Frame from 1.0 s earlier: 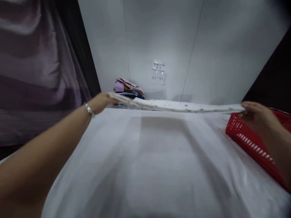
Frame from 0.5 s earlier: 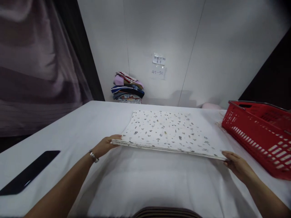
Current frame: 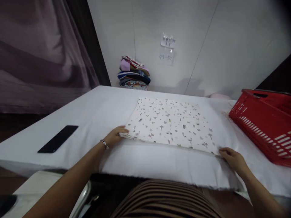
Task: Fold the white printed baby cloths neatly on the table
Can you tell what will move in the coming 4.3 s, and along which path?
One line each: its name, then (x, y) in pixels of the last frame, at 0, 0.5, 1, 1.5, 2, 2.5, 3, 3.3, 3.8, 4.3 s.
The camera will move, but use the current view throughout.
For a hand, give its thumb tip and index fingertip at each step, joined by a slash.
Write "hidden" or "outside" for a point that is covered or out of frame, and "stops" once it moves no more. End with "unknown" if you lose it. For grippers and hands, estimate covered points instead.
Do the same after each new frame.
left hand: (126, 136)/(128, 135) (143, 143)/(148, 140) (157, 141)/(159, 140) (159, 139)/(162, 141) (164, 143)/(165, 143) (164, 143)/(165, 144) (164, 143)/(165, 146) (165, 144)/(164, 147) (165, 143)/(165, 145) (165, 143)/(167, 143)
right hand: (219, 151)/(219, 152) (194, 150)/(190, 146) (182, 144)/(178, 142) (181, 143)/(178, 142) (181, 145)/(176, 142) (180, 145)/(177, 144) (180, 146)/(178, 147) (180, 147)/(177, 148) (179, 147)/(176, 146) (205, 151)/(199, 147)

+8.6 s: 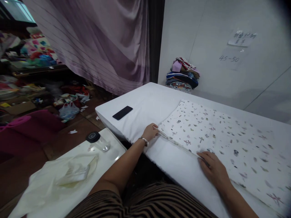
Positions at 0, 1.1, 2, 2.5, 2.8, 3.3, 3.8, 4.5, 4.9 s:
white printed baby cloth: (220, 137) (213, 137) (212, 135) (212, 134) (210, 133) (208, 134) (213, 133) (222, 131) (220, 130)
left hand: (158, 131)/(158, 129) (157, 128)/(157, 126) (161, 126)/(159, 125) stops
right hand: (201, 159)/(197, 154) (226, 176)/(218, 165) (234, 158)/(227, 152) (204, 129)/(206, 125) (204, 129)/(205, 125) (203, 132)/(205, 127) (191, 144)/(193, 130) (182, 118)/(177, 115) (199, 111)/(195, 111)

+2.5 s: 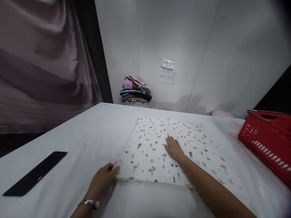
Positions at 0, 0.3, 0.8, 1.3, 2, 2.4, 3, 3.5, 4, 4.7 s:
white printed baby cloth: (172, 148) (171, 148) (169, 150) (172, 149) (176, 148) (175, 144) (170, 144) (153, 146) (155, 157) (175, 157)
right hand: (165, 144)/(166, 138) (165, 144)/(166, 138) (166, 149)/(166, 141) (156, 176)/(155, 154) (139, 148)/(133, 145) (152, 135)/(150, 133) (140, 152)/(139, 155) (138, 173)/(137, 179) unknown

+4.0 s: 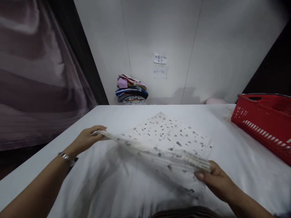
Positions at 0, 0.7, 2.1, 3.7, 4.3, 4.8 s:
white printed baby cloth: (164, 147) (180, 145) (178, 139) (180, 142) (178, 137) (186, 89)
left hand: (107, 134)/(107, 132) (162, 111)/(161, 111) (148, 120)/(146, 121) (164, 108)/(160, 111) unknown

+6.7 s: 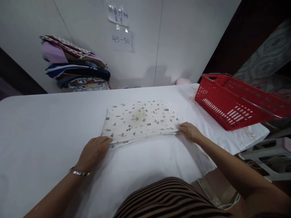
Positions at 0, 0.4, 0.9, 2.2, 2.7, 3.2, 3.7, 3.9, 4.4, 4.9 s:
white printed baby cloth: (141, 121) (142, 121) (146, 125) (146, 125) (146, 125) (152, 124) (152, 127) (152, 126) stops
left hand: (107, 145)/(113, 142) (110, 150)/(115, 142) (108, 155)/(118, 149) (121, 118)/(115, 114) (113, 121)/(110, 125) (104, 142)/(107, 146) (110, 157)/(108, 157) (110, 156)/(109, 153) (106, 160)/(104, 153) (106, 158)/(103, 154)
right hand: (180, 131)/(177, 131) (183, 133)/(177, 130) (188, 133)/(180, 129) (164, 112)/(165, 107) (144, 117)/(145, 111) (140, 126)/(139, 120) (111, 159)/(107, 154) (111, 158)/(106, 155) (114, 154)/(109, 156) (114, 161)/(108, 162)

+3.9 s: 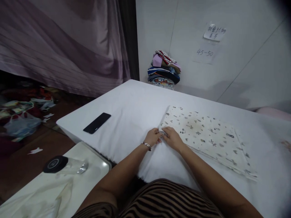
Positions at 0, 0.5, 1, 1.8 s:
white printed baby cloth: (205, 135) (204, 134) (202, 134) (192, 131)
left hand: (162, 133)/(161, 131) (159, 134)/(159, 128) (160, 132)/(159, 129) (159, 130)/(156, 125)
right hand: (163, 135)/(160, 130) (167, 134)/(163, 132) (164, 138)/(160, 135) (251, 171)/(243, 166)

